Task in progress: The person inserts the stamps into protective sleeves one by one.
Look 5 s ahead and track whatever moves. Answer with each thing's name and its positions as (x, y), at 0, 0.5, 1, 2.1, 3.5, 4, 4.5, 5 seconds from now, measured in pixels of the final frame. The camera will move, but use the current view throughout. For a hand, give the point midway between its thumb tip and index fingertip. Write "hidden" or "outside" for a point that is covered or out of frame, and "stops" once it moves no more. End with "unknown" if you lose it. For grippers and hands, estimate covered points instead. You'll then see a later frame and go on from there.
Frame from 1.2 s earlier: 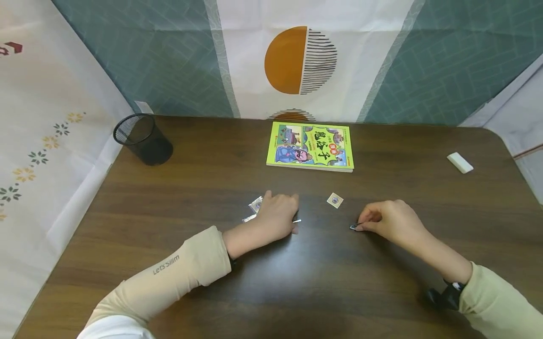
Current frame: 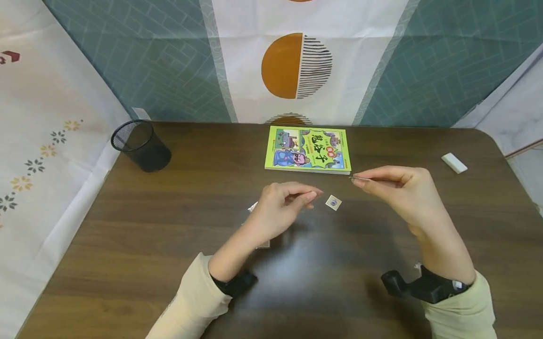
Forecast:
dark blue stamp: (359, 179) (354, 183) (352, 182) (324, 200) (319, 206) (313, 200) (313, 207) (313, 212)
clear plastic sleeve: (319, 195) (319, 192) (318, 201) (318, 200) (318, 206) (312, 200) (313, 207) (313, 212)
left hand: (318, 197) (317, 194) (316, 202) (315, 203) (320, 214) (317, 209) (316, 211) (320, 218)
right hand: (357, 179) (356, 181) (355, 183) (332, 205) (326, 206) (320, 218) (318, 219) (316, 213)

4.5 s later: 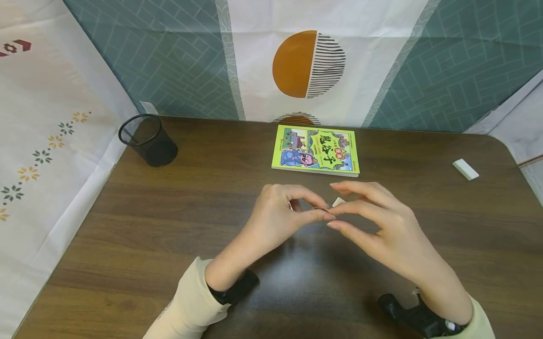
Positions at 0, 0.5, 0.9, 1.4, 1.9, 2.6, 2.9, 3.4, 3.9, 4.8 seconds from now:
dark blue stamp: (325, 210) (324, 215) (327, 211) (297, 206) (288, 224) (291, 227) stops
clear plastic sleeve: (325, 210) (324, 215) (327, 211) (297, 206) (288, 224) (297, 224) (292, 228) stops
clear plastic sleeve: hidden hidden hidden hidden (291, 207) (291, 207) (291, 207) (291, 210) (293, 207) (277, 168)
left hand: (327, 214) (331, 221) (327, 216) (304, 206) (293, 215) (292, 220) (285, 214) (291, 203) (292, 211) (279, 162)
right hand: (331, 222) (327, 216) (333, 214) (368, 191) (359, 199) (354, 210) (356, 209) (354, 207) (352, 210) (350, 211)

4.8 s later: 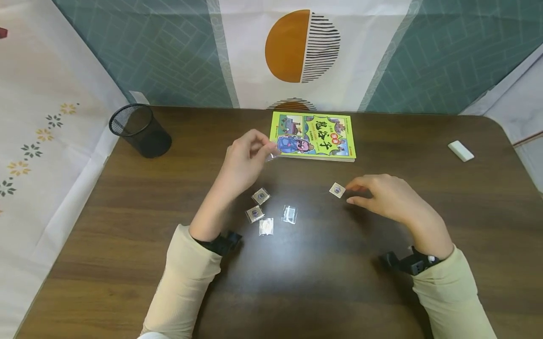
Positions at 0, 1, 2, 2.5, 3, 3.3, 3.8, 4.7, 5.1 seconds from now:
tan stamp with purple center: (337, 190) (337, 190) (337, 191) (336, 191) (342, 175) (333, 178) (325, 181) stops
clear plastic sleeve: (272, 155) (286, 161) (297, 175) (301, 177) (312, 188) (317, 192) (321, 190) stops
left hand: (274, 149) (286, 156) (299, 177) (302, 180) (313, 191) (318, 194) (322, 194) stops
right hand: (347, 198) (345, 187) (337, 190) (338, 191) (345, 175) (340, 177) (333, 181) stops

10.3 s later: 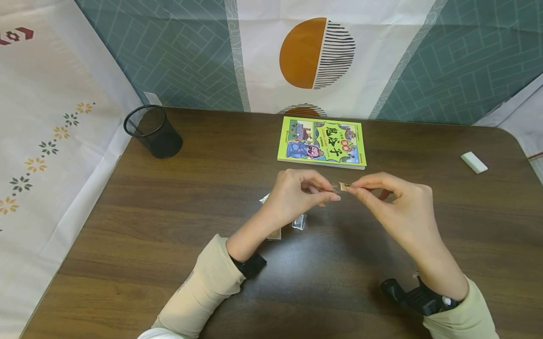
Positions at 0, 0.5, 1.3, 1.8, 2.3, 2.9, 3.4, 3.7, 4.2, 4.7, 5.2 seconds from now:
tan stamp with purple center: (345, 187) (345, 188) (347, 188) (346, 189) (346, 194) (348, 195) (351, 198) (352, 198) (352, 203) (351, 205) (347, 196)
clear plastic sleeve: (336, 190) (336, 190) (333, 187) (334, 188) (337, 194) (340, 195) (343, 198) (345, 198) (345, 202) (345, 207) (342, 198)
left hand: (333, 197) (334, 199) (333, 199) (333, 198) (335, 201) (339, 203) (341, 204) (342, 206) (342, 208) (341, 212) (344, 208)
right hand: (351, 188) (351, 189) (351, 190) (351, 191) (351, 196) (354, 198) (357, 199) (360, 201) (357, 203) (355, 206) (349, 199)

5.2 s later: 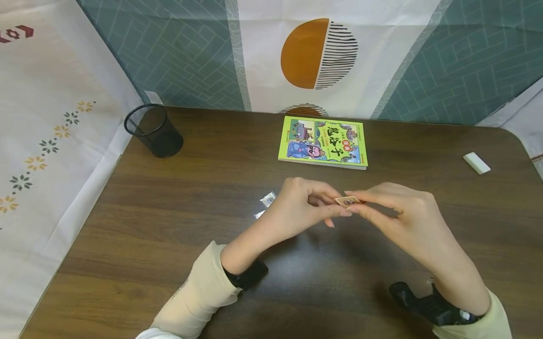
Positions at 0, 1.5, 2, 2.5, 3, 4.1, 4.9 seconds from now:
tan stamp with purple center: (347, 201) (340, 190) (336, 188) (340, 199) (339, 198) (338, 199) (323, 202)
clear plastic sleeve: (343, 202) (337, 190) (335, 188) (339, 199) (339, 198) (338, 199) (323, 202)
left hand: (345, 212) (348, 199) (346, 197) (341, 203) (346, 204) (348, 210) (319, 202)
right hand: (350, 204) (350, 193) (351, 196) (348, 207) (351, 203) (345, 202) (346, 195)

